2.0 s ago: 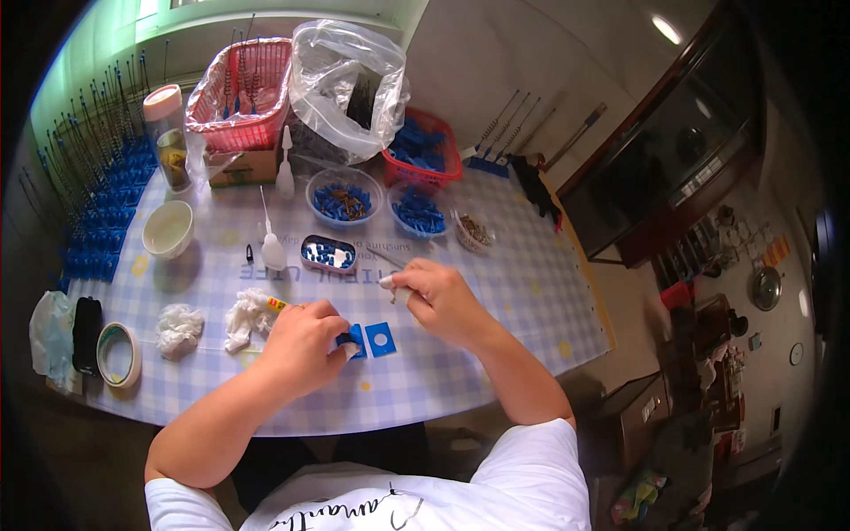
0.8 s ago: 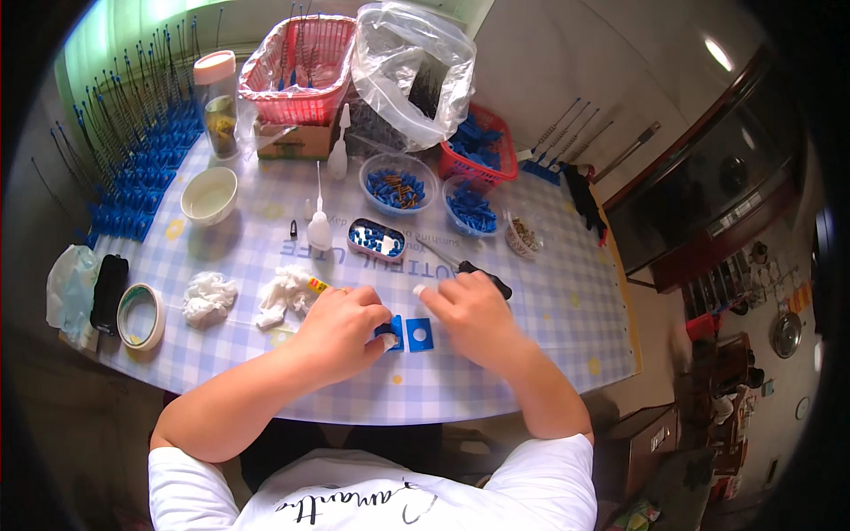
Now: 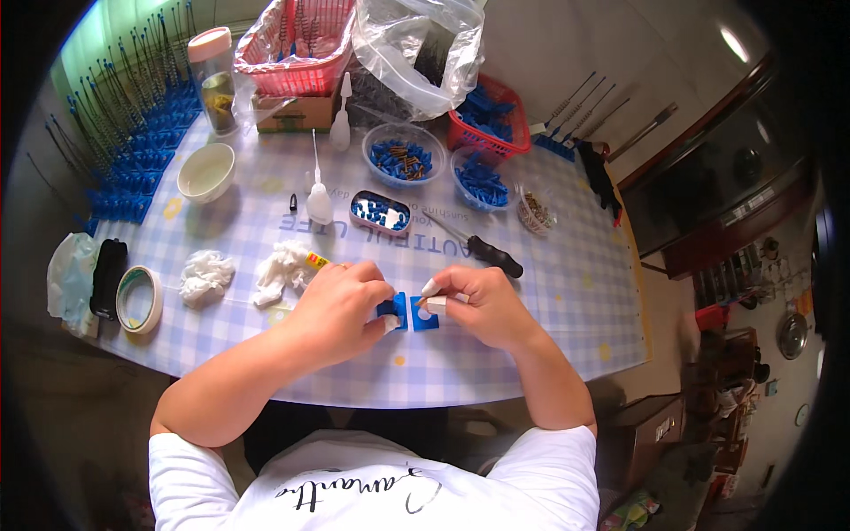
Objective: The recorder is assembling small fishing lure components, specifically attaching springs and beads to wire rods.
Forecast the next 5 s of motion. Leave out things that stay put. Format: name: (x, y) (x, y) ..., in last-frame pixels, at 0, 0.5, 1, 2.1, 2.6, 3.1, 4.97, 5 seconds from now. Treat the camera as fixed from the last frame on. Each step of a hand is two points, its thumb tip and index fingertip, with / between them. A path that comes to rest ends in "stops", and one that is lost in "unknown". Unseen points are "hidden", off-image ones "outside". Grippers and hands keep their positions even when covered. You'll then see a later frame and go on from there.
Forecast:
blue plastic housing with lever: (394, 311) (399, 310) (398, 310) (393, 308) (405, 295) (407, 290) (412, 279) (411, 280)
left hand: (380, 323)/(386, 303) (379, 321)/(390, 308) (382, 319)/(389, 310) (376, 321)/(388, 296) (392, 304)/(404, 277) (397, 303)/(410, 277) (403, 295)/(412, 277) (401, 296)/(411, 278)
right hand: (443, 304)/(428, 293) (436, 315)/(423, 307) (435, 310)/(422, 299) (425, 318)/(417, 305) (434, 307)/(431, 294) (434, 301)/(429, 289) (443, 297)/(444, 286) (442, 297)/(443, 287)

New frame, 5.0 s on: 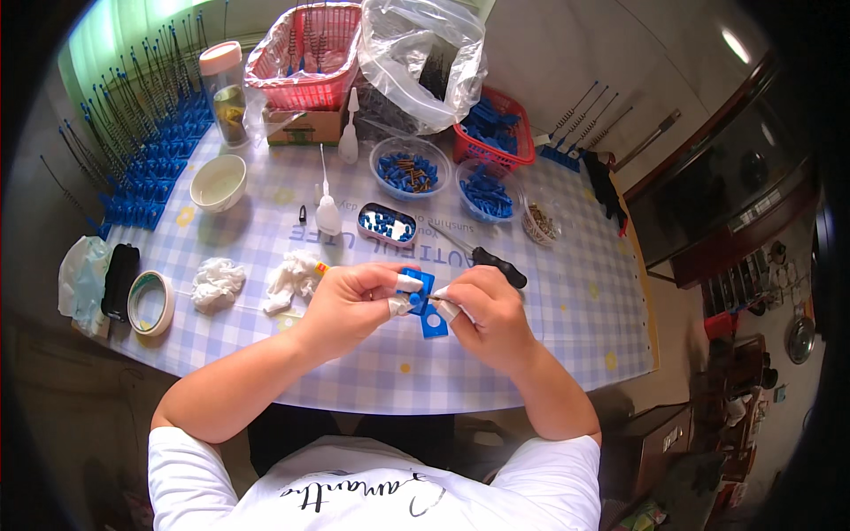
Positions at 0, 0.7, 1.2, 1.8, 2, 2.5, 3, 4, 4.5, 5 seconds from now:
blue plastic housing with lever: (417, 289) (421, 303) (423, 311) (425, 305) (424, 300) (416, 294) (417, 290) (405, 279) (403, 300) (396, 312)
small metal pin: (434, 297) hidden hidden hidden hidden hidden hidden hidden hidden (414, 327)
left hand: (407, 305)/(416, 287) (411, 311)/(423, 295) (414, 309)/(423, 298) (417, 311)/(424, 296) (420, 310)/(427, 293) (419, 310)/(423, 282) (419, 308)/(417, 264) (414, 293)/(406, 253) (406, 313)/(398, 263) (392, 327)/(393, 293)
right hand: (447, 306)/(448, 296) (445, 310)/(448, 300) (430, 313)/(436, 280) (438, 312)/(433, 283) (436, 304)/(430, 277) (437, 297)/(432, 274) (438, 299)/(434, 274) (436, 310)/(422, 285) (489, 274)/(483, 256) (558, 227)/(558, 221)

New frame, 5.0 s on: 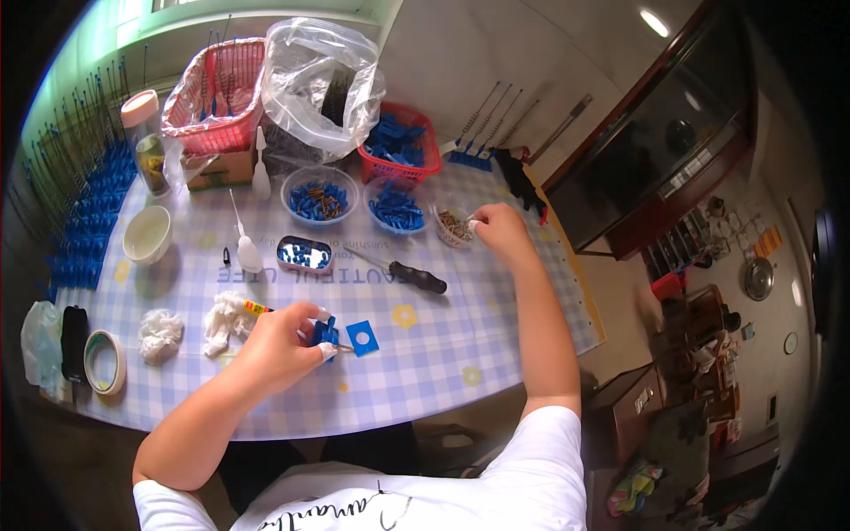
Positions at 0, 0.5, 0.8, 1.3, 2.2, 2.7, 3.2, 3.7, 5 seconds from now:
left hand: (325, 351)/(320, 318) (324, 355)/(315, 326) (319, 357)/(311, 327) (315, 354)/(316, 321) (324, 322)/(332, 302) (319, 319)/(328, 300) (307, 311)/(306, 300) (309, 326)/(316, 312) (310, 334)/(316, 323)
right hand: (473, 228)/(472, 221) (475, 222)/(470, 218) (471, 220)/(463, 216) (472, 224)/(475, 218) (348, 310)/(337, 308) (345, 303)/(333, 301) (368, 350)/(362, 338) (358, 354)/(363, 343) (356, 347)/(359, 342)

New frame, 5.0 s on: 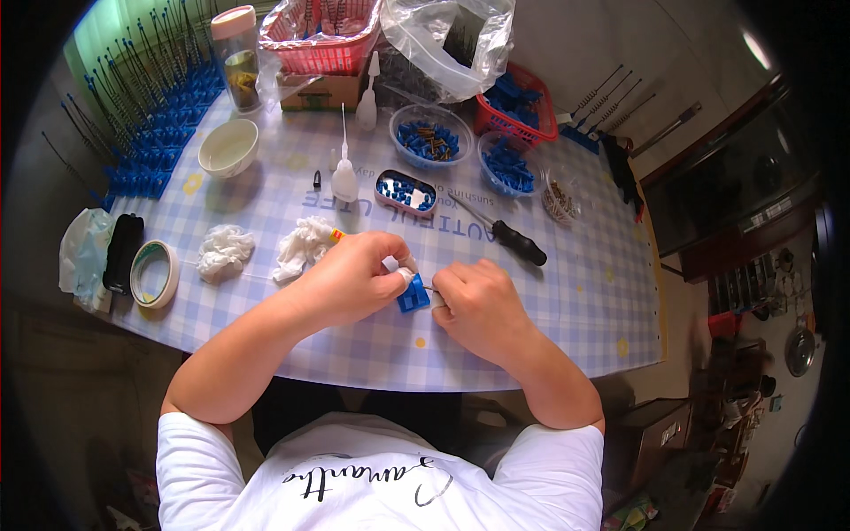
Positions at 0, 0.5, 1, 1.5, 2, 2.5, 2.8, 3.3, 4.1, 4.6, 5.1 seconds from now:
small metal pin: (429, 289) (425, 293) (429, 291) (435, 274) (435, 274) (428, 290) (427, 293) (423, 289) (414, 292) stops
left hand: (396, 279)/(403, 268) (400, 279)/(404, 271) (394, 278)/(398, 265) (400, 269)/(400, 263) (390, 239)/(397, 244) (392, 295)/(397, 258) (390, 298)/(400, 265) (393, 303)/(394, 282) (387, 289)/(386, 276) stops
right hand: (441, 302)/(446, 298) (436, 305)/(442, 299) (438, 305)/(447, 296) (450, 293)/(440, 273) (452, 288)/(437, 269) (450, 297)/(443, 282) (447, 297)/(439, 287) (440, 295)/(435, 286) (430, 303)/(425, 297) (429, 295)/(423, 287) (430, 296)/(421, 290)

